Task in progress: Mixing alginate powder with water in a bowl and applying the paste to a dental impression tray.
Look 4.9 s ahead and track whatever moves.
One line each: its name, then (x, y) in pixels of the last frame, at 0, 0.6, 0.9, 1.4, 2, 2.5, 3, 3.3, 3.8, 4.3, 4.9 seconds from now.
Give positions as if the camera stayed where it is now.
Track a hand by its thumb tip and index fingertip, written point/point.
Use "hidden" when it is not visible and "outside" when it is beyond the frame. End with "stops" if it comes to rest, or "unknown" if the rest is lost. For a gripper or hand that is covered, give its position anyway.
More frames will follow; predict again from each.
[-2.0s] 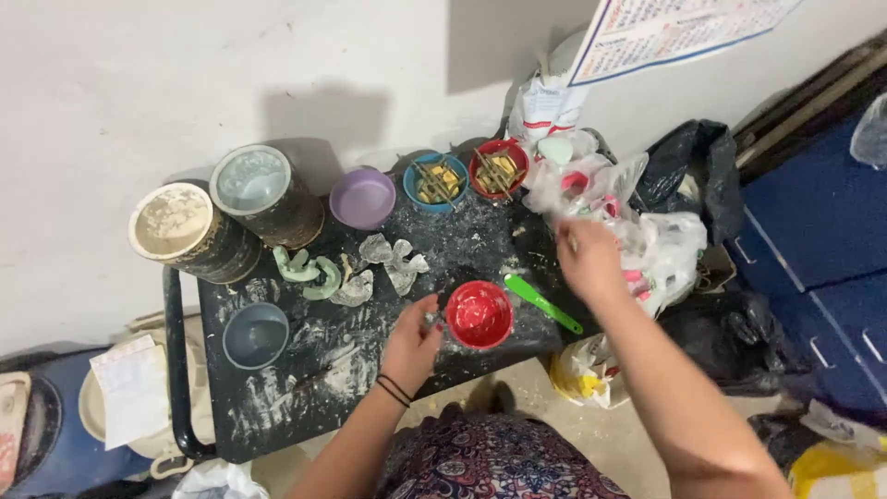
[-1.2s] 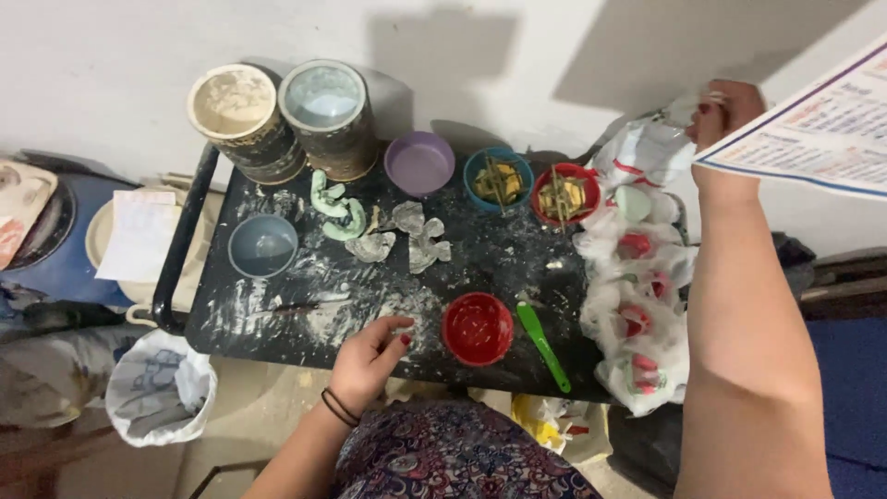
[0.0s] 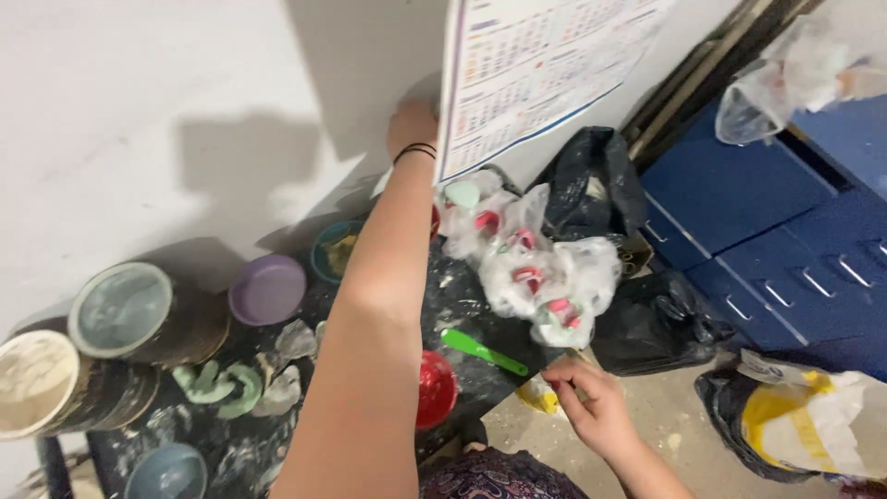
red mixing bowl: (431, 388) (431, 388) (431, 388) (431, 388) (431, 388) (431, 388) (431, 388) (431, 388) (431, 388) (423, 390) (413, 393)
white alginate powder bag: (387, 151) (339, 120) (180, 354) outside outside outside (582, 486) (592, 480) (599, 478) (573, 498) (520, 397)
left hand: (428, 113)/(424, 117) (296, 64)/(306, 69) (138, 234)/(157, 239) outside/(206, 497) outside outside/(390, 489) (495, 475)/(508, 477) (506, 482)/(515, 478) (499, 495)/(522, 438) outside/(523, 452) (409, 437)/(390, 363)
right hand: (558, 379)/(545, 377) (559, 389)/(545, 384) (443, 434)/(425, 413) outside/(309, 470) outside/(363, 488) (503, 485)/(472, 445) (578, 448)/(543, 422) (592, 450)/(560, 426) (603, 447)/(566, 418) (592, 451)/(549, 407) (560, 418)/(562, 405)

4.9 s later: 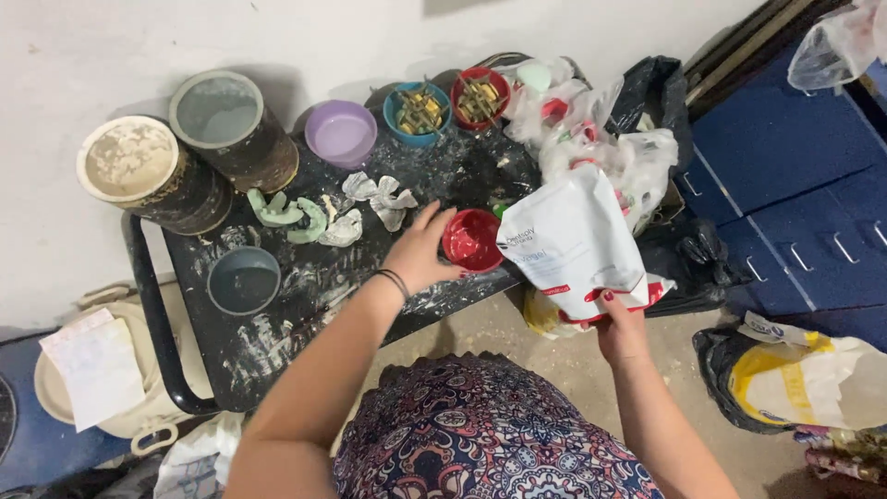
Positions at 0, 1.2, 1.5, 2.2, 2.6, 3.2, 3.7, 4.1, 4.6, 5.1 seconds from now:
white alginate powder bag: (579, 247) (562, 253) (560, 251) (568, 248) (561, 249) (557, 250) (550, 246) (555, 246) (554, 247) (560, 241)
right hand: (601, 287)/(602, 280) (594, 285)/(621, 266) (590, 282)/(621, 260) (596, 280)/(616, 265) (591, 285)/(615, 266) (587, 290)/(615, 266) (582, 287)/(608, 262) (587, 288)/(614, 264) (584, 286)/(609, 263) (589, 281)/(611, 260)

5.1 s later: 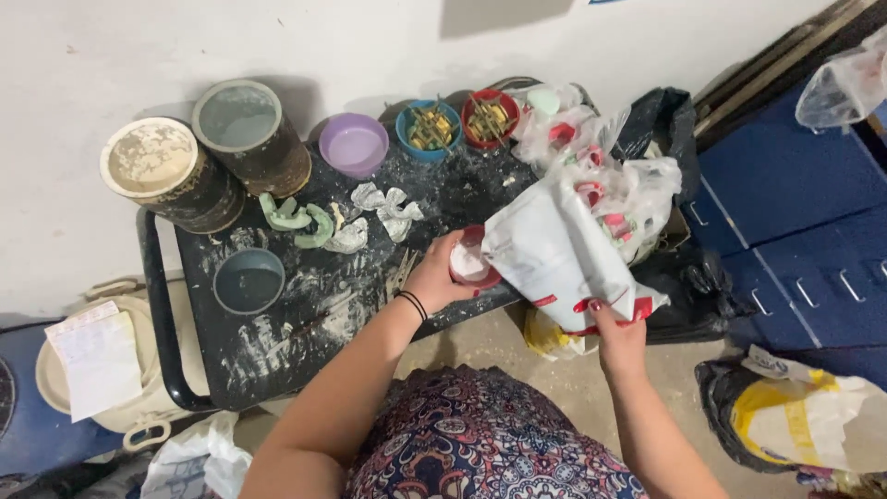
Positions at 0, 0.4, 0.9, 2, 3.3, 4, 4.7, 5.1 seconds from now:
left hand: (480, 291)/(461, 235) (480, 294)/(463, 235) (480, 292)/(462, 234) (462, 289)/(457, 282) (474, 299)/(453, 246) (460, 302)/(458, 291) (476, 304)/(462, 259) (476, 301)/(454, 248)
right hand: (590, 300)/(613, 280) (586, 298)/(597, 288) (587, 300)/(597, 287) (594, 303)/(571, 303) (578, 304)/(589, 295) stops

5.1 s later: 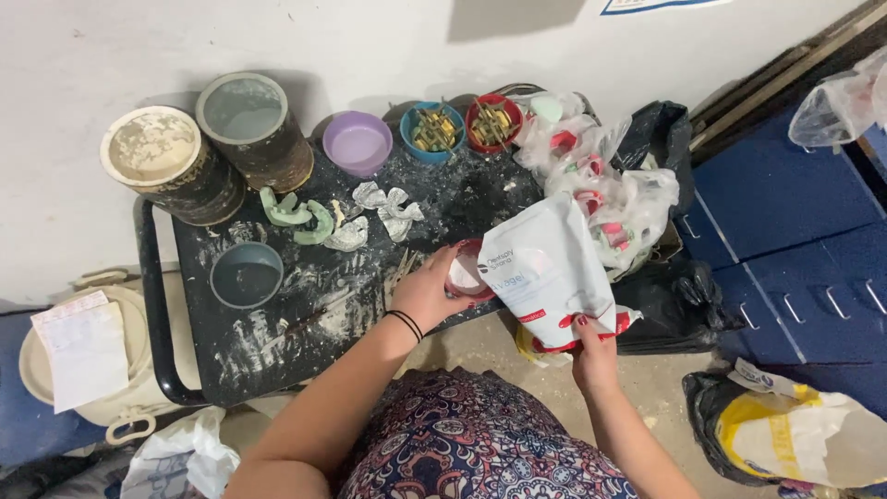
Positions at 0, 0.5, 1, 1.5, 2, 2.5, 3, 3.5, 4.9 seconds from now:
red mixing bowl: (470, 270) (472, 271) (473, 270) (477, 276) (477, 276) (477, 276) (477, 276) (450, 282) (400, 270)
white alginate powder bag: (550, 272) (555, 273) (577, 284) (638, 278) (686, 78) (609, 57) (547, 40) (513, 47) (513, 47)
purple water bowl: (358, 141) (358, 141) (358, 141) (358, 141) (358, 141) (358, 141) (358, 141) (358, 141) (439, 224)
left hand: (475, 300)/(455, 248) (476, 302)/(455, 249) (473, 283)/(465, 244) (662, 245)/(647, 201) (675, 19)/(682, 26) outside (525, 53)/(542, 14) (418, 263)/(421, 251) (358, 264)/(370, 257)
right hand: (579, 308)/(581, 302) (584, 310)/(579, 305) (590, 316)/(564, 305) (610, 320)/(589, 295) (646, 235)/(645, 225) (654, 285)/(647, 277) (521, 264)/(513, 258) (480, 262)/(464, 261) (463, 266)/(479, 248)

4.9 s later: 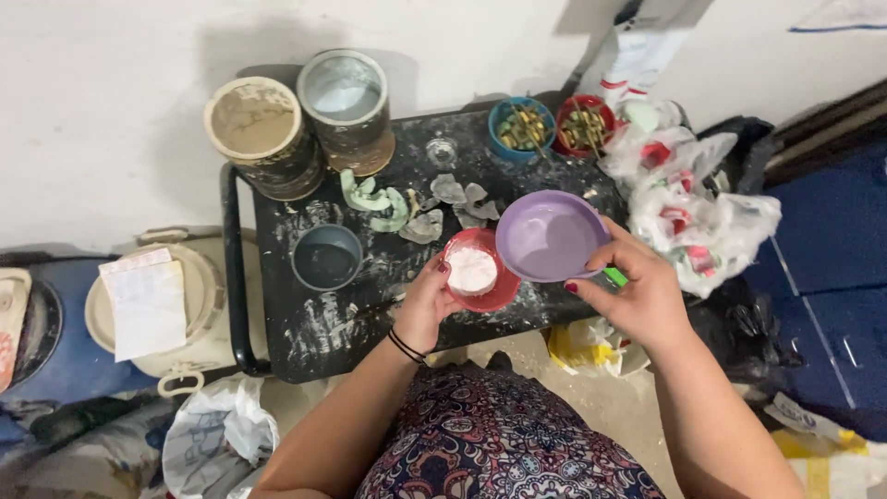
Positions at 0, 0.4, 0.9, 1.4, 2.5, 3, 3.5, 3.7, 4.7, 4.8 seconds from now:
red mixing bowl: (480, 270) (498, 280) (495, 282) (483, 277) (462, 280) (421, 312) (451, 291) (482, 275) (533, 276) (535, 276)
purple water bowl: (550, 236) (578, 256) (571, 263) (562, 258) (502, 186) (441, 137) stops
green spatula: (613, 274) (613, 274) (613, 274) (613, 274) (613, 274) (613, 274) (595, 257) (602, 264) (547, 267) (560, 257)
left hand: (447, 262)/(449, 254) (469, 267)/(472, 259) (467, 270)/(473, 260) (452, 267)/(458, 257) (424, 269)/(436, 263) (387, 299)/(414, 283) (427, 293)/(427, 268) (458, 265)/(470, 245) (516, 243)/(534, 244) (516, 242)/(534, 243)
right hand: (567, 282)/(589, 265) (597, 305)/(620, 292) (593, 308)/(612, 299) (590, 299)/(609, 293) (528, 222)/(545, 212) (451, 171)/(455, 171) (606, 271)/(615, 268) (612, 282)/(619, 276) (570, 269)/(577, 284) (590, 253)/(593, 271)

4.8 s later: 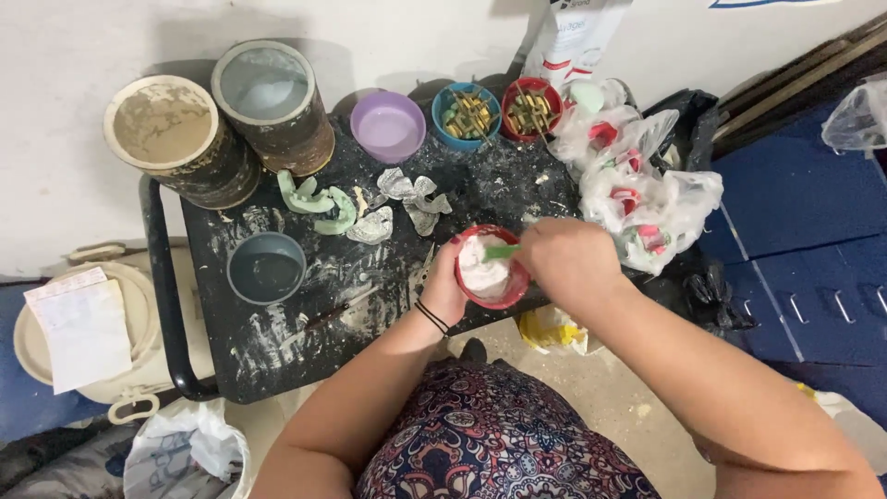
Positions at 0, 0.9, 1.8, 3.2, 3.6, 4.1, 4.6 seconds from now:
red mixing bowl: (491, 268) (484, 268) (473, 267) (384, 254) (408, 261) (418, 268) (414, 272)
purple water bowl: (388, 125) (388, 125) (388, 125) (410, 142) (448, 207) (456, 226) (452, 229)
green spatula: (507, 251) (488, 277) (495, 263) (385, 251) (413, 274) (423, 292) (412, 300)
left hand: (467, 235)/(487, 233) (468, 234)/(481, 238) (456, 229)/(471, 240) (343, 240)/(359, 223) (375, 237)/(397, 224) (388, 241)/(408, 225) (383, 246)/(399, 228)
right hand: (539, 243)/(543, 261) (514, 268)/(521, 284) (518, 258)/(529, 267) (438, 191)/(453, 173) (482, 244)/(498, 227) (494, 255)/(510, 246) (495, 257)/(510, 250)

